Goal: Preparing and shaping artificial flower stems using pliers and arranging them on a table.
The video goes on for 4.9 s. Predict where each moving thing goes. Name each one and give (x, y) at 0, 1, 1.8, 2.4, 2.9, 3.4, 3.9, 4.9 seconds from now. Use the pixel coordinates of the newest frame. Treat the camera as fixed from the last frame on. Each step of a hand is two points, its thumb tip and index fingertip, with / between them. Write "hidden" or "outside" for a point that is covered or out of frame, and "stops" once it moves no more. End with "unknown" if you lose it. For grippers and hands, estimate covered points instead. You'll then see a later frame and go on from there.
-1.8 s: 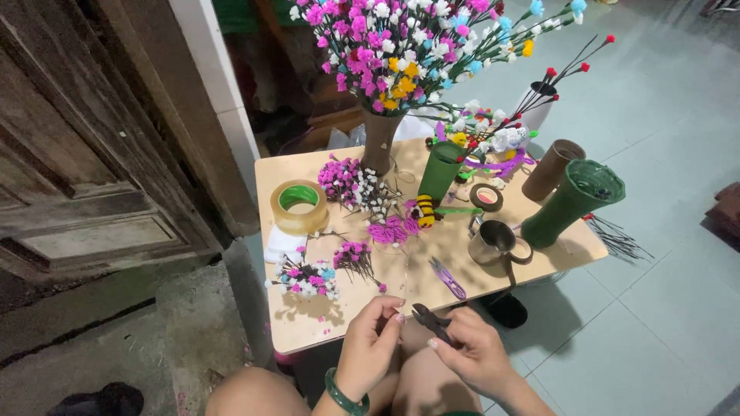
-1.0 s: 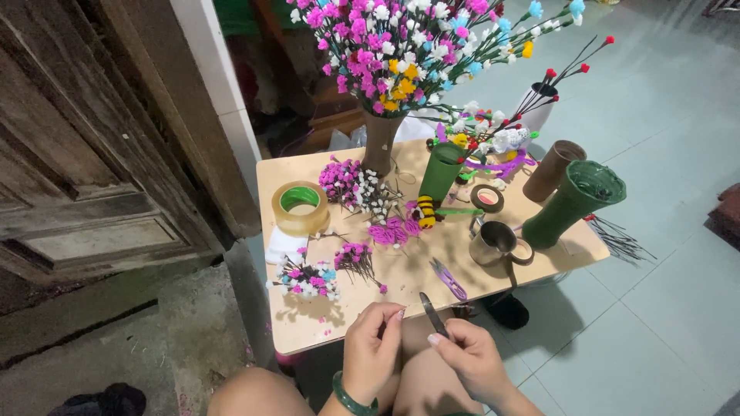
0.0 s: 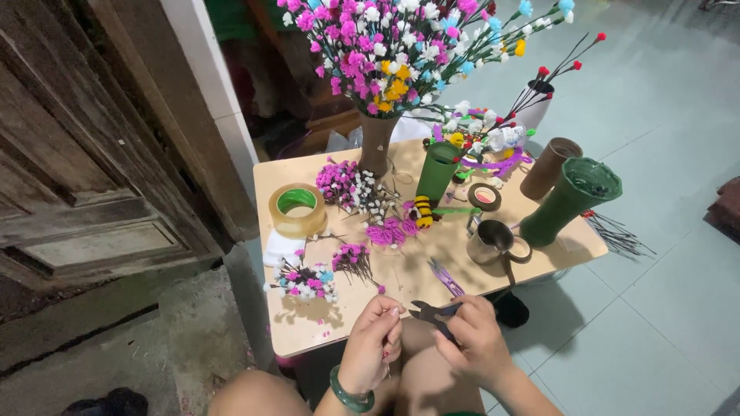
black pliers: (437, 318) (437, 315) (444, 330) (429, 325) (420, 325) (422, 345) (440, 319) (411, 313)
thin metal wire: (400, 317) (398, 331) (409, 328) (391, 317) (386, 313) (392, 328) (390, 317) (385, 297)
left hand: (393, 312)/(400, 310) (400, 322)/(399, 283) (405, 328)/(415, 327) (380, 303)/(393, 304) (379, 299)/(389, 299) (393, 309)/(403, 300) (390, 307)/(396, 286) (383, 302)/(387, 293)
right hand: (438, 334)/(444, 331) (440, 321)/(450, 326) (457, 347)/(479, 343) (432, 341)/(449, 345) (423, 340)/(436, 344) (432, 365)/(449, 371) (451, 311)/(464, 333) (408, 329)/(418, 331)

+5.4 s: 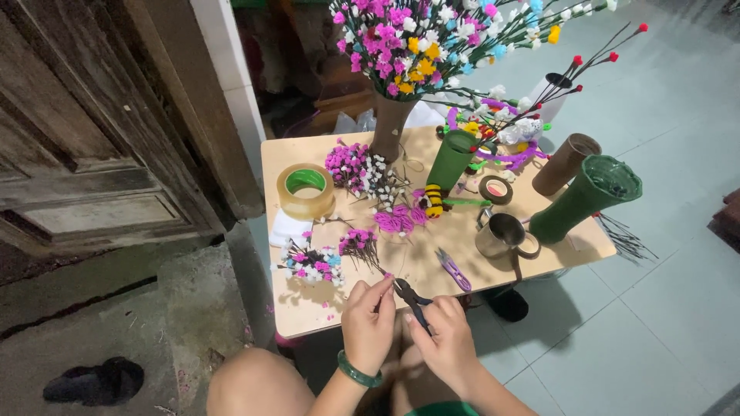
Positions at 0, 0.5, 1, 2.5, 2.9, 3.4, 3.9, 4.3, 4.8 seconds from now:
black pliers: (415, 304) (415, 302) (416, 312) hidden hidden hidden (534, 367) (475, 277) (453, 293)
thin metal wire: (392, 284) (395, 289) (396, 306) (404, 260) hidden hidden hidden (408, 281) (417, 294)
left hand: (389, 295)/(394, 279) (394, 300)/(399, 284) (398, 308)/(402, 294) (401, 257)/(404, 239) (384, 255)/(379, 242) (373, 255)/(370, 235) (386, 274)/(378, 248) (381, 279)/(376, 257) (414, 293)/(417, 280)
right hand: (410, 321)/(417, 319) (413, 318)/(420, 317) (415, 323)/(418, 314) (562, 380)/(560, 388) unknown

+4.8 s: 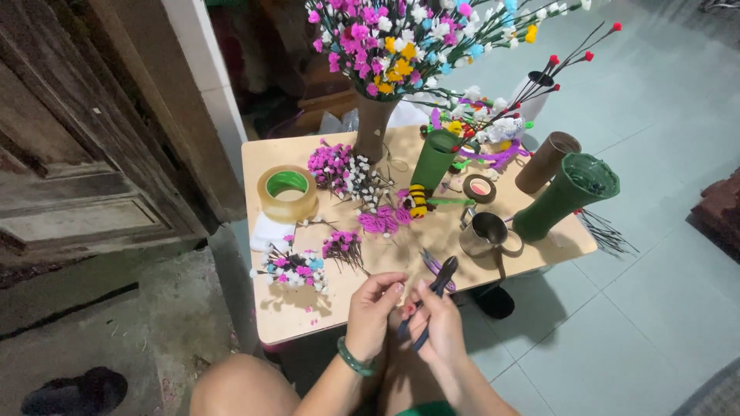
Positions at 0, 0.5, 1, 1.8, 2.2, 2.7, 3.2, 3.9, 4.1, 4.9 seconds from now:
black pliers: (437, 289) (425, 303) (416, 304) (414, 305) (419, 303) (420, 311) (420, 307) (426, 305) (435, 296) (450, 299)
thin metal wire: (401, 291) (386, 283) (391, 284) (391, 284) (397, 288) (399, 285) stops
left hand: (398, 290)/(401, 277) (381, 285)/(385, 276) (391, 290)/(390, 284) (382, 293)/(384, 279) (394, 297)/(397, 285) (390, 294)/(397, 285) (391, 294)/(397, 284) (395, 295)/(399, 293) (395, 297)/(403, 288) (390, 299)/(400, 289)
right hand: (424, 286)/(418, 283) (423, 315)/(419, 318) (416, 320)/(430, 333) (411, 318)/(422, 325) (417, 320)/(434, 331) (424, 329)/(424, 334) (421, 322)/(420, 334) (427, 324)/(441, 336) (434, 314)/(448, 329) (459, 311)/(455, 318)

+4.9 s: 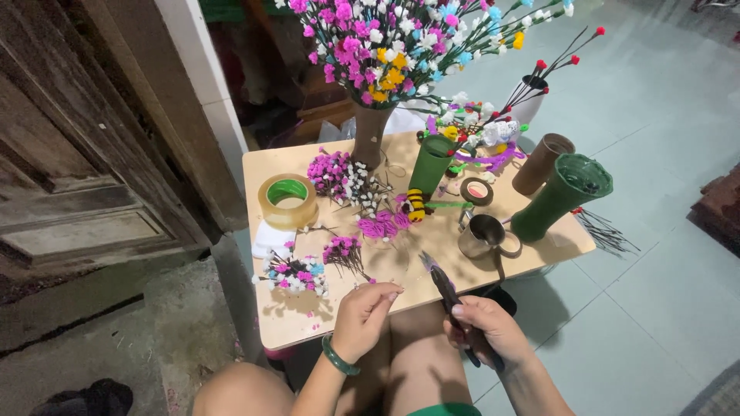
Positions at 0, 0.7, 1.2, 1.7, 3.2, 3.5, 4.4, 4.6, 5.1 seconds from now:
black pliers: (450, 299) (431, 307) (416, 315) (417, 310) (414, 311) (419, 310) stops
thin metal wire: (404, 287) (392, 287) (372, 278) (390, 283) (390, 285) (392, 285) (397, 286) (396, 285) (396, 293)
left hand: (390, 300)/(400, 290) (383, 288)/(385, 280) (359, 281)/(355, 281) (380, 292)/(373, 293) (383, 290)/(388, 291) (388, 295)/(391, 295) (391, 295)/(394, 285) (391, 297)/(395, 289) (391, 301)/(398, 296)
right hand: (458, 311)/(455, 318) (431, 329)/(447, 342) (416, 330)/(419, 345) (414, 325)/(413, 340) (418, 323)/(407, 333) (423, 323)/(424, 336) (425, 324)/(429, 336) (421, 324)/(432, 333) (421, 324)/(431, 328)

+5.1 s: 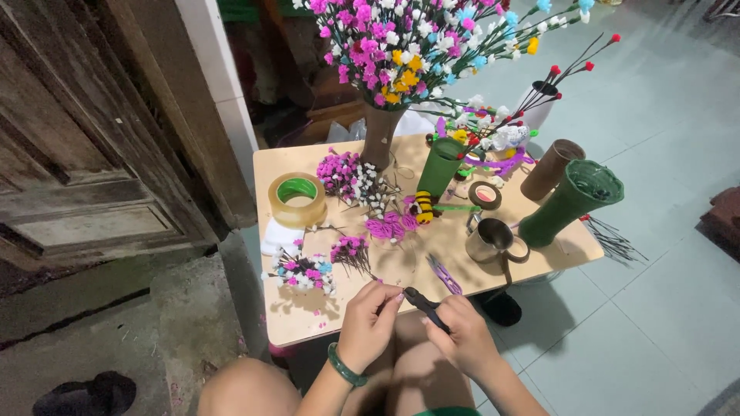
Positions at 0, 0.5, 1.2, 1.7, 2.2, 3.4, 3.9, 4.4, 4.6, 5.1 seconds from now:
black pliers: (427, 307) (428, 311) (426, 318) (428, 314) (431, 314) (431, 308) (449, 299) (451, 296) (451, 297) (462, 293)
left hand: (397, 300)/(404, 295) (394, 306)/(403, 303) (395, 305)/(404, 302) (393, 308)/(404, 302) (393, 307)/(404, 298) (391, 303)/(401, 294) (390, 305)/(398, 296) (398, 298)/(394, 306) (395, 299)/(392, 306) (391, 307)/(386, 313)
right hand: (426, 324)/(436, 328) (433, 333)/(447, 341) (432, 337)/(428, 346) (433, 334)/(440, 345) (436, 335)/(443, 344) (432, 326)/(441, 338) (445, 316)/(459, 329) (449, 315)/(466, 327) (450, 314)/(468, 328) (463, 311)/(480, 325)

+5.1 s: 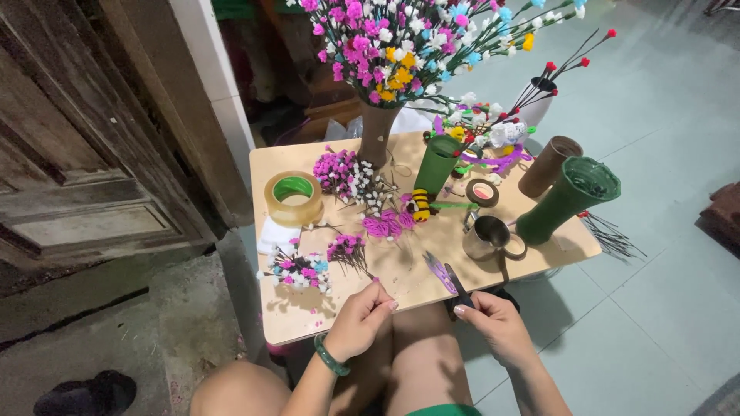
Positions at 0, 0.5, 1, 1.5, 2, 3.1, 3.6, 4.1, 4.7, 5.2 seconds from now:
black pliers: (461, 292) (468, 290) (497, 281) (447, 299) (431, 312) (413, 321) (409, 321) (413, 330) (419, 355) (415, 355)
thin metal wire: (401, 303) (396, 307) (384, 292) (398, 293) (392, 302) (385, 315) (386, 314) (392, 299) hidden hidden
left hand: (390, 306)/(386, 312) (385, 308)/(380, 315) (377, 296)/(373, 306) (390, 308)/(400, 291) (384, 308)/(396, 290) (382, 319)/(402, 297) (384, 321)/(405, 301) (388, 303)/(398, 282) (412, 265)/(414, 264) (370, 279)/(369, 254)
right hand: (462, 311)/(480, 324) (468, 307)/(485, 322) (493, 296)/(495, 309) (446, 318)/(460, 330) (434, 331)/(432, 336) (417, 338)/(416, 338) (413, 333)/(420, 343) (419, 343)/(430, 358) (420, 342)/(417, 359) (417, 345)/(413, 360)

